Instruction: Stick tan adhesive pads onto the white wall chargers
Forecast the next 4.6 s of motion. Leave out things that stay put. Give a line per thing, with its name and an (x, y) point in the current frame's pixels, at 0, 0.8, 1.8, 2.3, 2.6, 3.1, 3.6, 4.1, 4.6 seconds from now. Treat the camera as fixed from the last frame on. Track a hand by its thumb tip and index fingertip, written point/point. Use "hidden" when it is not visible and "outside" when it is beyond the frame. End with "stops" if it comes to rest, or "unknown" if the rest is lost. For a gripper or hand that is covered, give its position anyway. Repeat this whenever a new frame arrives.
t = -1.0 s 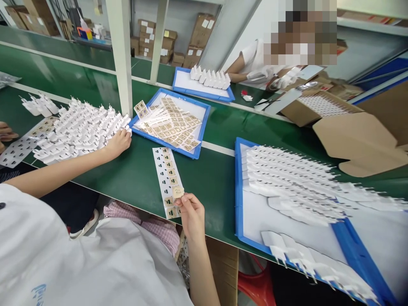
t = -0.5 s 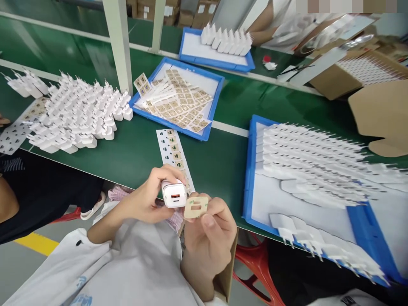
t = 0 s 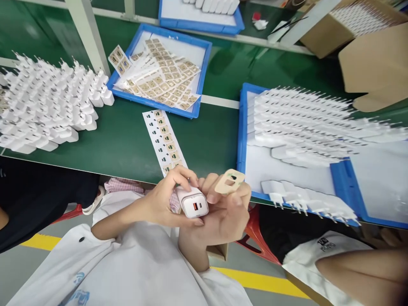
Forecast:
white wall charger: (193, 203) (185, 190) (180, 186) (180, 183) (179, 181) (178, 179) (175, 175) (174, 177) (179, 183)
tan adhesive pad: (229, 181) (202, 197) (188, 193) (188, 190) (187, 187) (185, 183) (178, 178) (176, 180) (179, 184)
left hand: (196, 239)/(191, 188) (189, 231)/(201, 178) (189, 220)/(195, 182) (189, 214)/(196, 177) (186, 208)/(195, 177) (184, 203)/(192, 172) (180, 190)/(186, 170) (147, 183)/(182, 172) (169, 207)/(189, 181)
right hand: (231, 187)/(220, 205) (211, 201)/(210, 222) (197, 199)/(194, 215) (196, 196)/(195, 211) (195, 192)/(195, 208) (192, 187)/(194, 204) unknown

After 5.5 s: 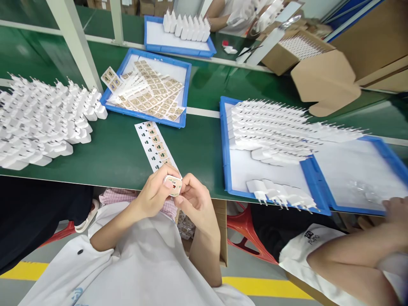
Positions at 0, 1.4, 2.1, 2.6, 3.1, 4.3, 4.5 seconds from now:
white wall charger: (171, 184) (175, 190) (176, 190) (169, 193) (175, 187) (317, 202) (317, 202)
tan adhesive pad: (172, 184) (175, 188) (176, 188) (227, 200) hidden hidden hidden
left hand: (171, 180)/(177, 182) (172, 174)/(177, 190) (170, 174)/(181, 190) (156, 180)/(179, 191) (184, 181)/(197, 175) (157, 152)/(159, 153) (161, 165)/(163, 157)
right hand: (173, 193)/(183, 196) (175, 193)/(185, 198) (181, 193)/(177, 200) (228, 198)/(219, 199) (193, 202)/(191, 196) (377, 203)/(337, 205) (323, 185)/(290, 183)

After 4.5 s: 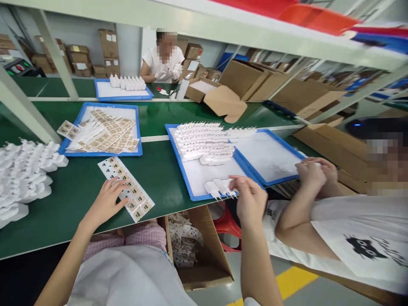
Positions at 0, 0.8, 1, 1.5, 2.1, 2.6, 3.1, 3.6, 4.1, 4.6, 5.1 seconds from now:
white backing sheet of tan pads: (126, 188) (126, 188) (126, 188) (126, 188) (126, 188) (126, 188) (126, 188) (114, 187) (98, 196) (108, 189) (112, 182)
tan adhesive pad: hidden hidden hidden hidden hidden hidden hidden (128, 203) (125, 211) (126, 217) (136, 195)
left hand: (128, 197)/(130, 188) (136, 211)/(137, 197) (136, 213)/(137, 198) (136, 216)/(135, 194) (136, 217)/(136, 196) (135, 217)/(136, 196) (135, 215)/(135, 193) (124, 209)/(125, 219) (124, 215)/(128, 221) (124, 218)/(126, 226) (115, 210)/(117, 215)
right hand: (237, 178)/(224, 182) (137, 202)/(136, 204) (137, 200)/(139, 207) (137, 203)/(139, 209) (135, 205)/(136, 209) (138, 209)/(138, 213) (139, 206)/(138, 211) (134, 201)/(134, 202) (131, 215)/(126, 219) (127, 213)/(127, 220) (139, 191)/(140, 197)

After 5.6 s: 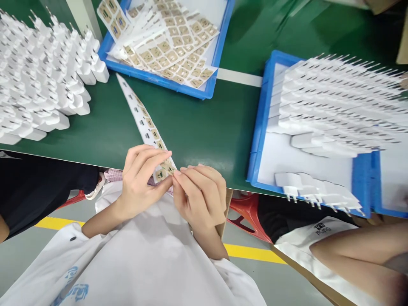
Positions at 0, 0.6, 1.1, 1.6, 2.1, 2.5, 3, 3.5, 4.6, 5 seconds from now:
white backing sheet of tan pads: (147, 128) (141, 137) stops
tan adhesive pad: (164, 174) (156, 184) (166, 181) (163, 173) (180, 171) (169, 178) (163, 185) (166, 173) outside (189, 233)
white wall charger: hidden hidden hidden hidden hidden hidden hidden hidden outside (77, 220)
left hand: (172, 166)/(176, 154) (167, 175)/(170, 157) (173, 177)/(171, 155) (161, 164)/(167, 147) (164, 165)/(174, 169) (168, 183)/(183, 174) (171, 205)/(177, 178) (66, 144)/(79, 128) outside (115, 240)/(81, 201)
right hand: (177, 175)/(169, 175) (168, 181)/(169, 171) (186, 171)/(180, 168) (164, 181)/(159, 183) (187, 166)/(183, 171) (185, 176)/(179, 178) (171, 180)/(175, 190) (162, 164)/(168, 173) unknown

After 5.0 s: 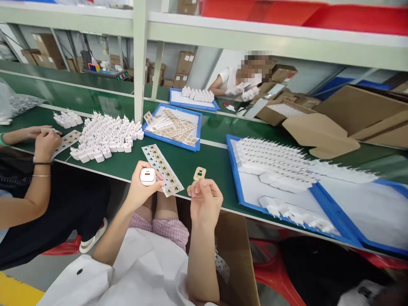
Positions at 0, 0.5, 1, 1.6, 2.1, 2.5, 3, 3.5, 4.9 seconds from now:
tan adhesive pad: (200, 173) (173, 209) (183, 199) (186, 191) (185, 191) (184, 190) (184, 190) (185, 191) (180, 185)
white wall charger: (148, 176) (164, 204) (179, 192) (182, 184) (181, 183) stops
left hand: (168, 182)/(148, 171) (160, 213)/(175, 202) (179, 194)/(188, 194) (185, 185)/(190, 187) (185, 186)/(188, 187) (184, 185)/(188, 187) (185, 186)/(187, 187) (187, 188)/(189, 187) (177, 176)/(185, 187)
right hand: (202, 176)/(200, 188) (178, 212)/(179, 228) (188, 199)/(188, 213) (190, 191)/(190, 202) (189, 191)/(189, 201) (188, 190)/(189, 201) (188, 191)/(189, 201) (188, 190)/(191, 201) (181, 186)/(186, 185)

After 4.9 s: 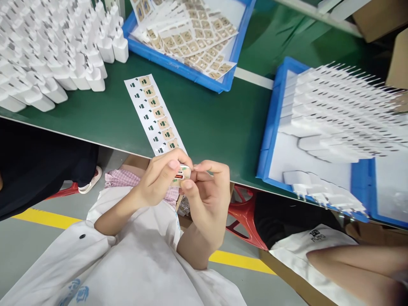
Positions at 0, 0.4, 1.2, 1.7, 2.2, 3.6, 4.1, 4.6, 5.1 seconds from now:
tan adhesive pad: (182, 174) (179, 174) (179, 181) (182, 182) (183, 185) hidden hidden hidden hidden
white wall charger: (180, 173) (177, 173) (178, 180) (181, 182) (182, 186) (204, 190) (284, 215) outside outside
left hand: (179, 159)/(190, 173) (185, 174)/(182, 167) (177, 169)/(179, 172) (169, 162)/(180, 174) (170, 172)/(183, 178) (200, 175)/(205, 185) (235, 199)/(236, 178) (215, 168)/(216, 161) (191, 151)/(197, 152)
right hand: (184, 177)/(195, 172) (197, 178)/(199, 175) (177, 189)/(186, 179) (189, 189)/(178, 194) (188, 181)/(188, 192) (202, 184)/(203, 181) (288, 215)/(285, 200) outside outside

